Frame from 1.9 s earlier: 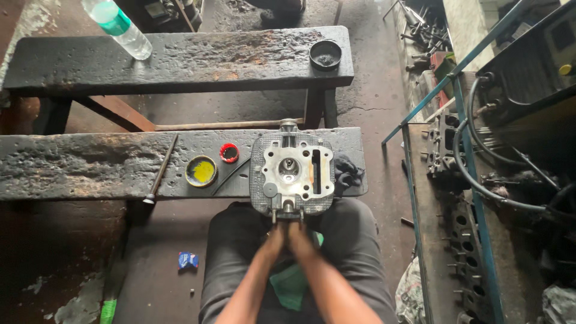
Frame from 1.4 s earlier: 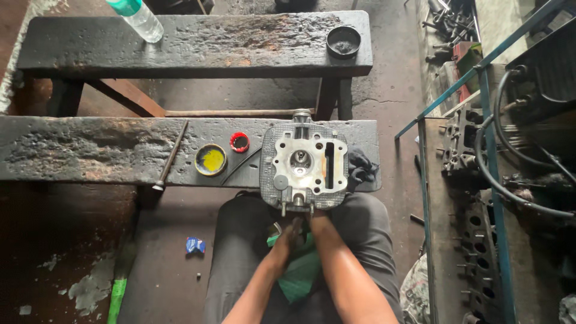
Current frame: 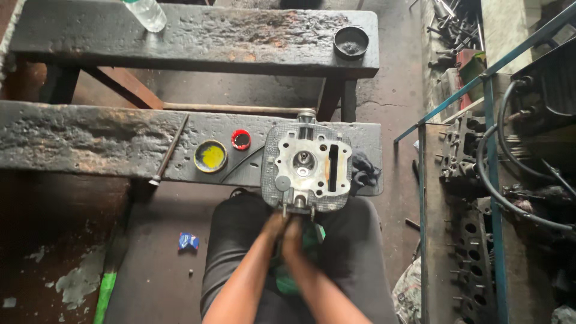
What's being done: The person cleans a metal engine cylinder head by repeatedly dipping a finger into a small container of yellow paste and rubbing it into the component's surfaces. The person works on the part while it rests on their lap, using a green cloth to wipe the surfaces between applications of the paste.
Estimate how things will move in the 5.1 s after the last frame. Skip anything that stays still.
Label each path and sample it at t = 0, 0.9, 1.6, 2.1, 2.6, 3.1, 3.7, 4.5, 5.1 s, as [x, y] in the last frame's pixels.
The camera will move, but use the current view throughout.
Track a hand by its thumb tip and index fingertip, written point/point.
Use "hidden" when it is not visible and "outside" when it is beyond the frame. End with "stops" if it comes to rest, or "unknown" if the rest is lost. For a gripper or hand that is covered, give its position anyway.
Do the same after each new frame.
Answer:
small steel engine valve: [303, 172] [305, 169] [311, 171] [313, 173] [319, 166] [317, 162] stops
left hand: [291, 206]/[296, 207] [295, 213]/[304, 213] [296, 220]/[308, 223] [297, 213]/[305, 213] [303, 203]/[308, 206] [302, 203]/[305, 199] [304, 212]/[301, 213] [310, 208]/[309, 201] [307, 208]/[307, 203]
right hand: [306, 198]/[295, 193] [308, 200]/[297, 195] [326, 181]/[315, 177] [318, 194]/[308, 188] [313, 199]/[305, 192] [306, 204]/[301, 196] [327, 203]/[326, 192] [324, 212]/[322, 207] [312, 212]/[316, 200]

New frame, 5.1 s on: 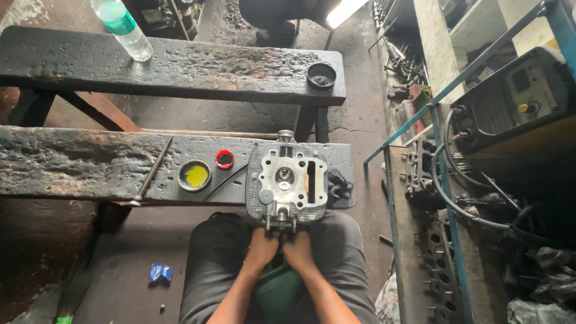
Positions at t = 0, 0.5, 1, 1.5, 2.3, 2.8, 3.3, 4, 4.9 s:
left hand: [280, 229]/[279, 225] [282, 228]/[279, 225] [280, 232]/[276, 222] [260, 224]/[259, 212] [280, 229]/[275, 220] [276, 231]/[272, 229] [279, 228]/[276, 224] [270, 219]/[267, 216] [268, 234]/[274, 236]
right hand: [285, 233]/[288, 221] [283, 234]/[292, 216] [281, 237]/[281, 236] [281, 233]/[283, 222] [283, 235]/[283, 225] [277, 245]/[278, 237] [285, 234]/[290, 224] [265, 225]/[268, 220] [270, 222]/[273, 217]

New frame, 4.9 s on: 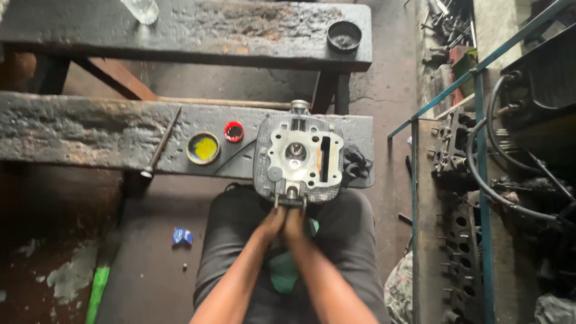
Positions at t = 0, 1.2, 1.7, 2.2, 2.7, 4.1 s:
left hand: [286, 208]/[292, 210] [288, 209]/[292, 212] [241, 200]/[238, 197] [209, 176]/[214, 143] [207, 177]/[215, 144] [280, 187]/[284, 160]
right hand: [287, 197]/[290, 192] [275, 213]/[280, 208] [299, 184]/[302, 179] [313, 216]/[312, 206] [293, 211]/[291, 210] [288, 208]/[292, 195]

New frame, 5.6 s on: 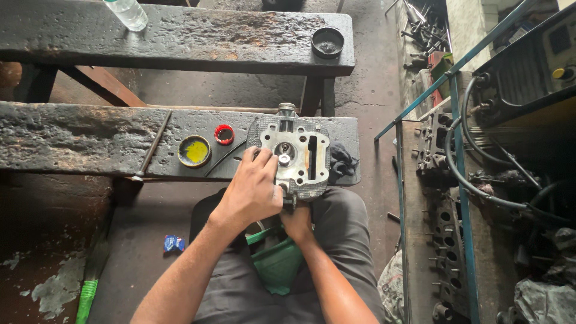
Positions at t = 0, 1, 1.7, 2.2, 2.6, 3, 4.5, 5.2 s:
small steel engine valve: [284, 158] [282, 159] [279, 160] [278, 158] [286, 170] [286, 173] [288, 177] [289, 168]
left hand: [277, 186]/[275, 162] [273, 186]/[273, 159] [344, 173]/[341, 151] [324, 228]/[319, 218] [277, 208]/[280, 216] [276, 214]/[280, 215] [293, 243]/[299, 233] [250, 202]/[238, 199]
right hand: [279, 205]/[281, 190] [278, 206]/[282, 186] [285, 212]/[286, 196] [288, 216]/[291, 205] [275, 219]/[278, 211] [275, 213]/[277, 207] [290, 194]/[289, 194] [281, 215]/[277, 210]

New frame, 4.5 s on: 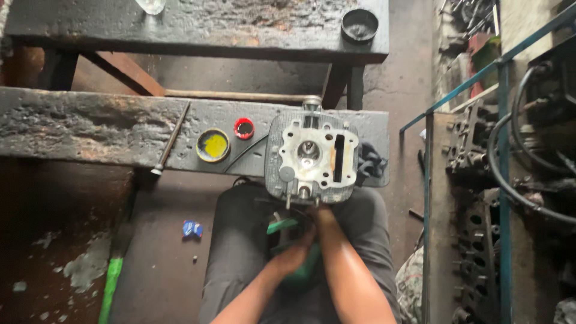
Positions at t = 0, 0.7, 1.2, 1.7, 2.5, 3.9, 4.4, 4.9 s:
left hand: [310, 232]/[316, 221] [268, 196]/[255, 193] [328, 203]/[310, 157] [315, 200]/[310, 161] [315, 200]/[309, 168] [280, 201]/[275, 196] [305, 199]/[302, 196] [305, 203]/[304, 199]
right hand: [308, 180]/[307, 179] [300, 205]/[295, 200] [311, 190]/[304, 187] [304, 189]/[305, 178] [307, 186]/[302, 178] [306, 201]/[310, 189] [312, 219]/[310, 212] [316, 207]/[317, 204]

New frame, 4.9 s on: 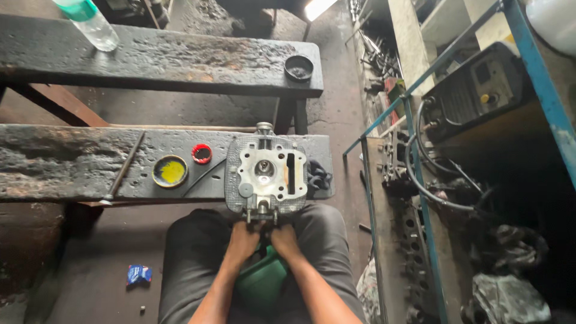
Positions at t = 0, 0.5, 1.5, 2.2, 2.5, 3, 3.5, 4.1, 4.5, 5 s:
left hand: [261, 223]/[259, 221] [263, 222]/[261, 216] [233, 222]/[236, 213] [266, 223]/[264, 217] [268, 220]/[264, 217] [268, 220]/[263, 218] [268, 219]/[263, 212] [267, 220]/[259, 217] [268, 219]/[264, 216] [264, 221]/[259, 216]
right hand: [271, 228]/[272, 226] [295, 214]/[288, 213] [264, 226]/[265, 218] [267, 232]/[268, 223] [272, 236]/[272, 233] [272, 233]/[276, 234] [273, 234]/[278, 234] [273, 229]/[277, 232] [272, 229]/[278, 233] [267, 227]/[269, 228]

